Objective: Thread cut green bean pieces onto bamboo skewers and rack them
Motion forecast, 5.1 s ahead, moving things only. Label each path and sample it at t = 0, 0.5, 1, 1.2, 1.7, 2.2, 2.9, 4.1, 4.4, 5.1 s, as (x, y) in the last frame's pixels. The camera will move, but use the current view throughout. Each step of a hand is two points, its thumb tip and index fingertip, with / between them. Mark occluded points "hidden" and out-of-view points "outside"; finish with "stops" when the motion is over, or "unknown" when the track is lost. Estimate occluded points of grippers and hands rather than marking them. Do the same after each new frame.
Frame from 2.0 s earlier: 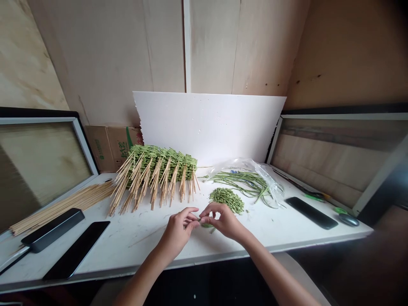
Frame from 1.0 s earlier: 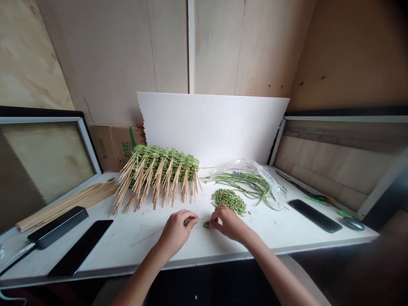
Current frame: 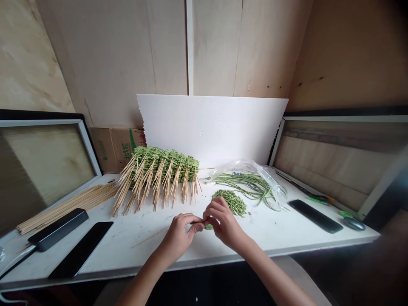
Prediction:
bamboo skewer with green bean pieces: (178, 228) (178, 227) (178, 223) (177, 221) (173, 221) (170, 221) (182, 203) (188, 206) (191, 205) (194, 206)
cut green bean piece: (204, 221) (205, 221) (205, 221) (202, 215) (201, 209) (214, 199) (218, 196) (219, 196) (221, 194) (222, 195)
left hand: (204, 224)/(206, 227) (202, 221)/(201, 233) (194, 207)/(196, 217) (192, 207)/(195, 213) (186, 213)/(187, 214) (159, 229)/(159, 230) (171, 204)/(173, 208) (177, 209)/(177, 213) (180, 209)/(180, 213) (177, 212)/(182, 215)
right hand: (207, 216)/(202, 223) (208, 216)/(208, 220) (202, 224)/(202, 222) (202, 217)/(200, 214) (204, 212)/(201, 208) (215, 199)/(212, 201) (221, 195)/(216, 197) (222, 195)/(216, 197) (224, 194)/(219, 194) (224, 194)/(219, 195)

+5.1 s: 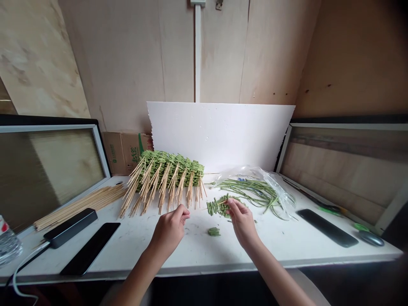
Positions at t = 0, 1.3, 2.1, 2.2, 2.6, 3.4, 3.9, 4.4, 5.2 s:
cut green bean piece: (227, 201) (230, 197) (223, 206) (220, 207) (217, 207) (216, 205) (210, 200) stops
left hand: (182, 216)/(187, 219) (189, 215)/(191, 217) (182, 219)/(190, 222) (183, 220)/(190, 224) (182, 225)/(191, 227) (182, 220)/(189, 225) (180, 215)/(185, 221) stops
right hand: (230, 200)/(224, 201) (231, 198)/(228, 201) (224, 206)/(222, 207) (222, 207)/(221, 208) (220, 206)/(219, 209) (219, 210)/(220, 194) (216, 222)/(215, 222) (216, 228)/(212, 227) (216, 213)/(212, 213)

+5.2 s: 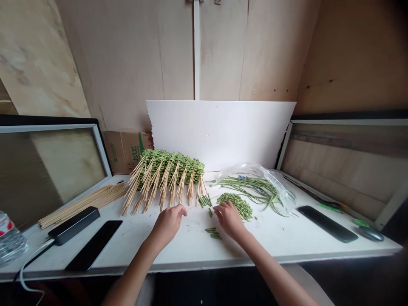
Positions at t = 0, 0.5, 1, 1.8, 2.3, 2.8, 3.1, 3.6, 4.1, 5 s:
bamboo skewer with green bean pieces: (194, 206) (189, 205) (191, 219) (195, 222) (195, 223) stops
cut green bean piece: (209, 199) (203, 199) (207, 212) (210, 216) stops
cut green bean piece: (210, 212) (215, 212) (220, 212) (221, 214) (221, 215) (221, 217) (221, 217) (219, 217) (214, 220) (223, 216)
left hand: (180, 212)/(185, 217) (175, 210)/(179, 215) (177, 225)/(181, 231) (182, 229)/(187, 231) (182, 230)/(188, 232) (182, 232)/(188, 232) (182, 233)/(188, 233) (179, 234)/(188, 234) (177, 234)/(189, 234) (175, 233)/(187, 231)

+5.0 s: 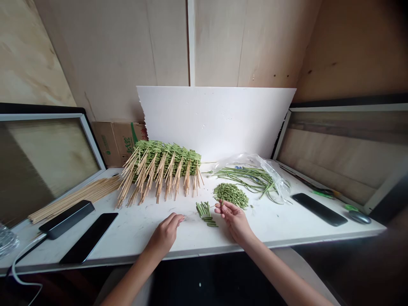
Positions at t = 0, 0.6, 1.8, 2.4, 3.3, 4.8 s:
cut green bean piece: (221, 206) (219, 204) (216, 205) (217, 206) (212, 208) (218, 203)
left hand: (173, 223)/(184, 221) (175, 222)/(184, 221) (181, 222)/(184, 223) (181, 223)/(183, 227) (182, 225)/(186, 226) (180, 221)/(183, 222)
right hand: (222, 205)/(220, 202) (222, 204)/(218, 205) (220, 206)/(219, 205) (218, 208)/(217, 208) (215, 211)/(215, 216) (220, 202)/(217, 204)

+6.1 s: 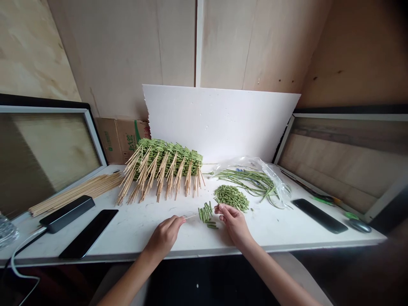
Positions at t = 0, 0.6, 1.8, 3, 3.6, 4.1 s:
cut green bean piece: (219, 207) (211, 207) (208, 199) (211, 203) stops
cut green bean piece: hidden (211, 223) (207, 221) (220, 205) stops
right hand: (221, 206)/(217, 207) (220, 205)/(217, 206) (210, 218)/(205, 215) (223, 204)/(219, 204) stops

